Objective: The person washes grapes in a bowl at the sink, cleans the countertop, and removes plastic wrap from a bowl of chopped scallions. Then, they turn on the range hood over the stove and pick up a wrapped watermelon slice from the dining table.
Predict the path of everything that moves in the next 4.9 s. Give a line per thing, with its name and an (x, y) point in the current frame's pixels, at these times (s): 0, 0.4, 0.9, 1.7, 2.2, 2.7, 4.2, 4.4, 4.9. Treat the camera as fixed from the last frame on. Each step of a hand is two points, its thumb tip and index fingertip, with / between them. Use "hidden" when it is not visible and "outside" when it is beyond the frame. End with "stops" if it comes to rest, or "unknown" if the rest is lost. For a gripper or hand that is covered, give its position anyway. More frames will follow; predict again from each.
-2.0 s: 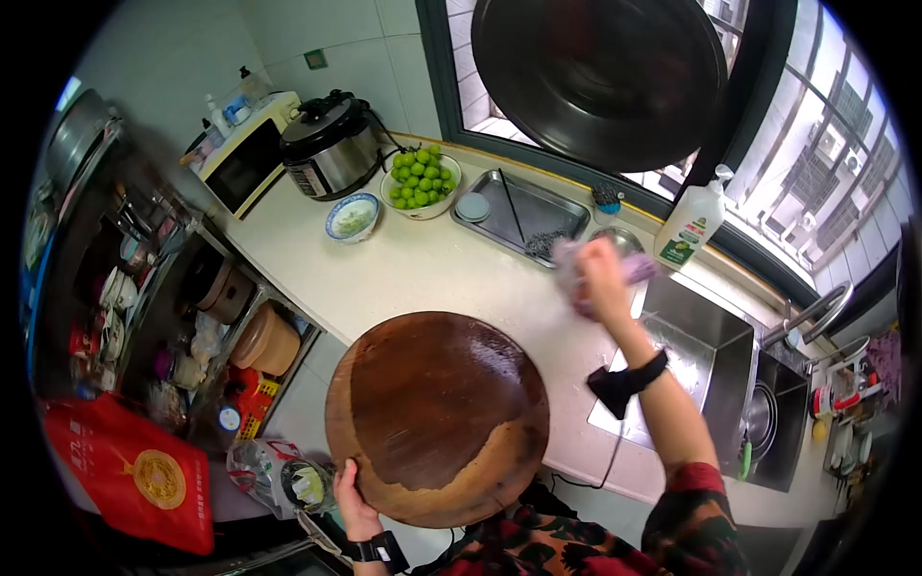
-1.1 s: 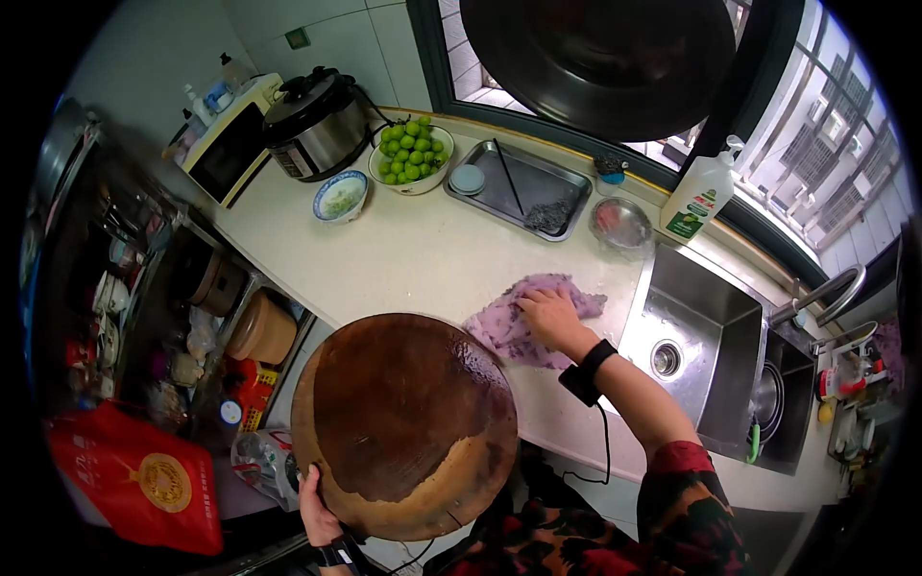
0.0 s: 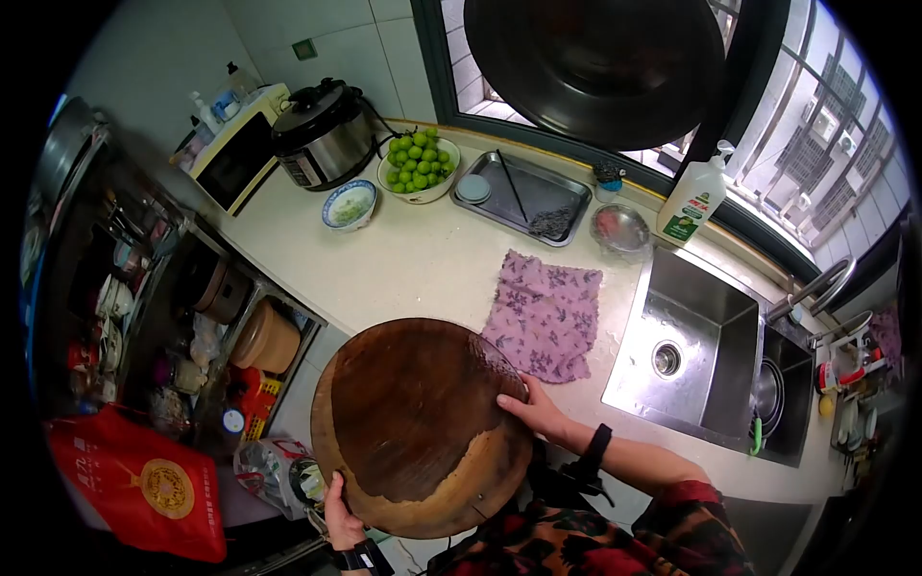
round wooden cutting board: (422, 428) (459, 403) (540, 351) (541, 336) (548, 338) (540, 340) (550, 347) (553, 335) (553, 335)
steel wool scrubber: (549, 223) (549, 223) (549, 223) (560, 212) (579, 184) stops
small round pale blue lid: (473, 189) (473, 189) (473, 189) (473, 189) (473, 189) (473, 189) (518, 223) (647, 340) (780, 331)
left hand: (335, 472)/(340, 460) (354, 434)/(360, 423) (456, 335)/(452, 333) (552, 222)/(547, 215) (573, 199)/(570, 176) (510, 230)/(517, 223) (534, 224)/(525, 204) (670, 356)/(650, 327) (776, 354)/(778, 305)
right hand: (503, 393)/(510, 376) (558, 398)/(571, 374) (624, 383)/(641, 372) (618, 392)/(643, 385) (617, 395)/(642, 386) (616, 394)/(643, 388) (617, 397)/(636, 384) (642, 428)/(647, 406) (778, 332)/(770, 331)

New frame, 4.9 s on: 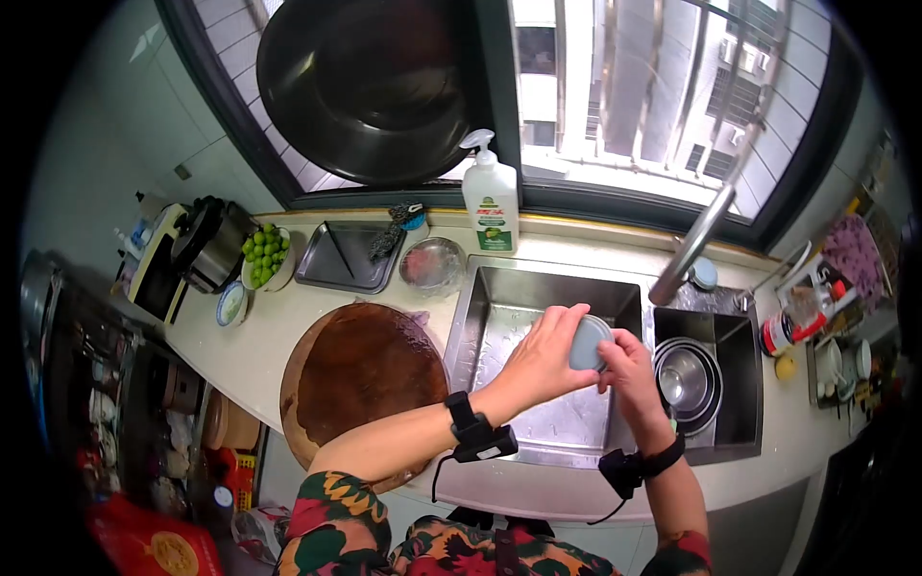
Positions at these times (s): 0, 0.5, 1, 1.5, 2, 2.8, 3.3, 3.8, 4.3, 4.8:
steel wool scrubber: (383, 242) (384, 240) (362, 247) (582, 232) (590, 245) (589, 265) (581, 238) stops
small round pale blue lid: (589, 344) (592, 275) (587, 255) (578, 258) stops
left hand: (595, 374)/(585, 307) (379, 252)/(369, 244) (367, 248)/(355, 250) (568, 242)/(568, 226) (557, 242)/(544, 235) (446, 276)/(439, 281) (494, 288)/(493, 292) (571, 274)/(573, 273) (575, 256)/(575, 250) (560, 265)/(563, 267)
right hand: (605, 340)/(596, 340) (602, 277)/(605, 277) (597, 259)/(609, 264) (606, 281)/(612, 275) (606, 314)/(607, 308) (601, 274)/(607, 261) (589, 250)/(602, 230) (591, 251)/(597, 241) (591, 249)/(592, 233) (592, 262)/(595, 239)

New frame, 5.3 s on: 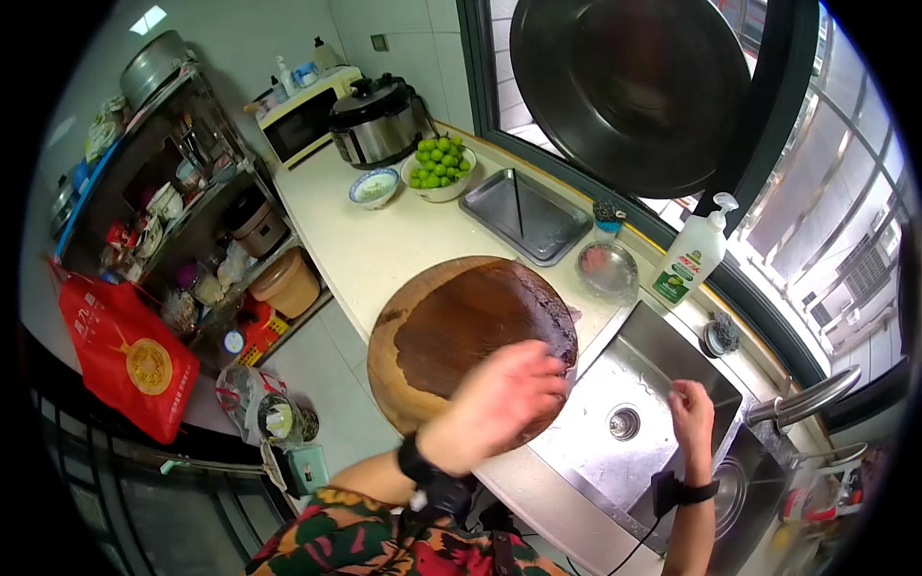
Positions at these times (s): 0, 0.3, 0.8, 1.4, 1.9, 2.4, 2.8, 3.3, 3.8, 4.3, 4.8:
blue-rimmed bowl of chopped scallions: (375, 189) (375, 189) (375, 187) (382, 276) outside outside outside hidden outside outside outside
clear plastic wrap: (375, 186) (375, 186) (375, 185) (381, 275) outside outside outside hidden outside hidden hidden
left hand: (534, 347)/(544, 351) (364, 260)/(369, 265) (374, 199)/(379, 205) (355, 285)/(378, 266) (496, 569)/(515, 564) outside outside outside outside outside outside
right hand: (673, 394)/(678, 385) (629, 446)/(637, 436) (524, 462)/(531, 461) (419, 406)/(448, 388) outside outside outside unknown

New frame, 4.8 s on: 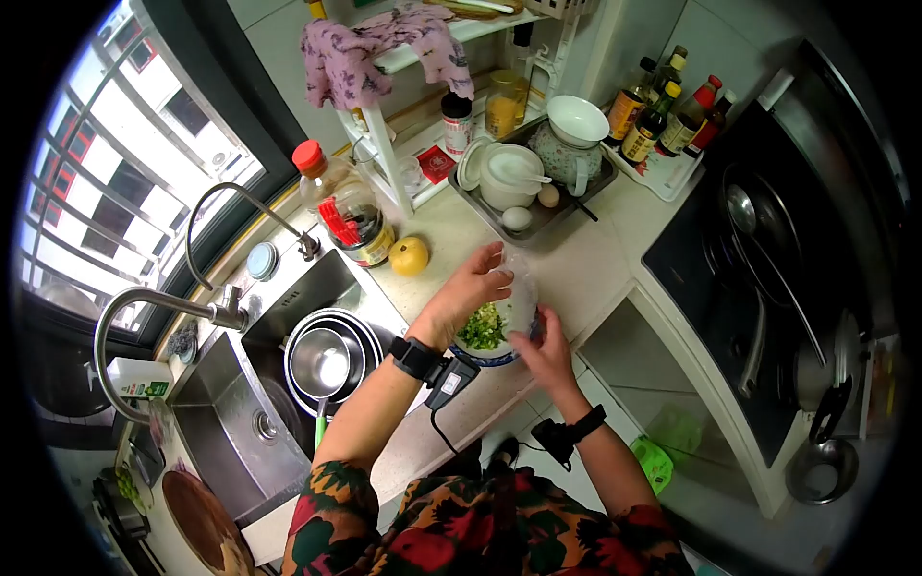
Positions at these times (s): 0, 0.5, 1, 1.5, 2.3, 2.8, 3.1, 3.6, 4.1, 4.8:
blue-rimmed bowl of chopped scallions: (487, 325) (494, 297) stops
clear plastic wrap: (514, 288) (510, 284) (486, 271) stops
left hand: (508, 270)/(504, 244) (480, 274)/(497, 247) (452, 273)/(453, 267) (428, 280)/(410, 255) (797, 387)/(807, 363) (830, 364)/(838, 343) (807, 339)/(811, 317) (839, 343)/(844, 316) (850, 323)/(852, 299) (827, 333)/(830, 313)
right hand: (521, 332)/(539, 304) (537, 292)/(542, 290) (544, 298)/(545, 300) (716, 434)/(716, 428) (880, 369)/(881, 363) (890, 275)/(901, 264) (888, 265)/(896, 259) unknown

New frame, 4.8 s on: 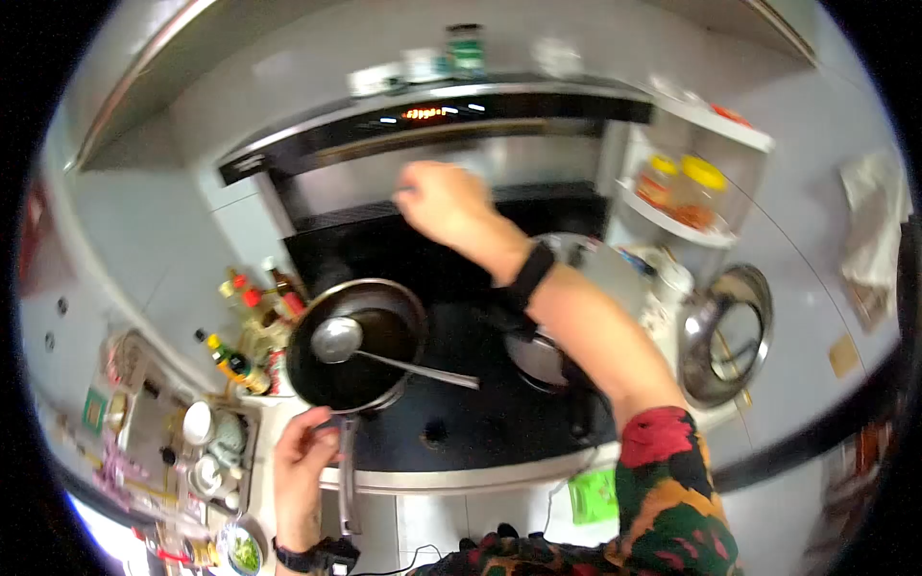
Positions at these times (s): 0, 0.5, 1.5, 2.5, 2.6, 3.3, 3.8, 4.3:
left hand: (332, 438)/(326, 413) (345, 517)/(343, 493) (711, 569)/(712, 561) (819, 476)/(816, 472) (824, 461)/(821, 459) (850, 401)/(848, 402) (858, 382)/(856, 383) (845, 376)/(842, 376)
right hand: (405, 199)/(414, 189) (454, 514)/(458, 511) outside (823, 490)/(822, 484) (828, 481)/(826, 475) (849, 446)/(846, 444) (858, 424)/(856, 421) (865, 394)/(862, 393)

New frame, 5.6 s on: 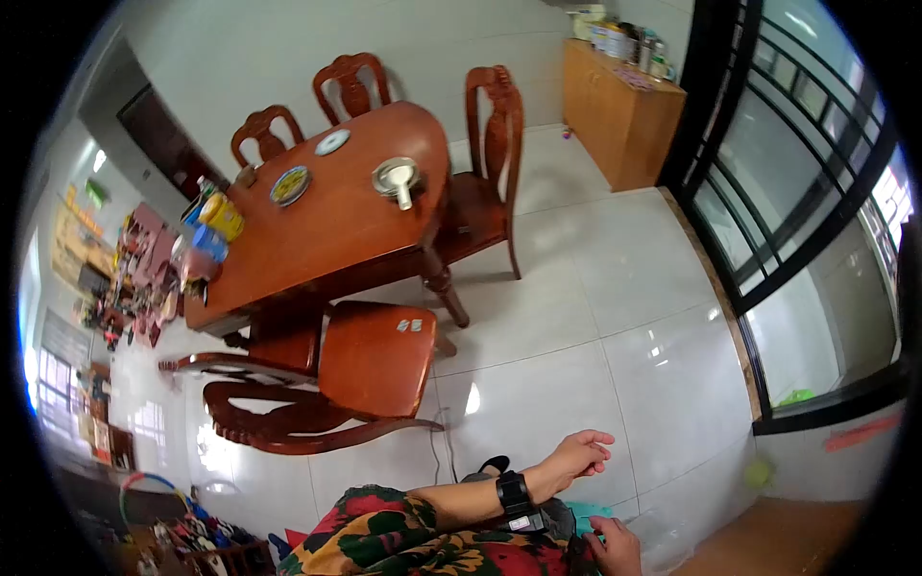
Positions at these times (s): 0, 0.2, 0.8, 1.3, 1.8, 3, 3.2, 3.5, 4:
wrapped watermelon slice: hidden hidden (191, 269) (191, 269) (191, 269) (191, 266) (194, 268) (182, 274) (160, 343)
left hand: (604, 454)/(612, 443) (536, 462)/(544, 449) (346, 490)/(351, 482) (189, 450)/(193, 446) (161, 392)/(164, 390) (185, 247)/(195, 247) (196, 239)/(205, 244) (183, 252)/(189, 254) (166, 316)/(172, 323)
right hand: (590, 535)/(596, 519) (548, 540)/(554, 521) (380, 545)/(385, 532) (203, 470)/(208, 463) (174, 424)/(175, 417) (187, 281)/(202, 280) (190, 273)/(206, 276) (176, 277)/(193, 278) (151, 354)/(166, 362)

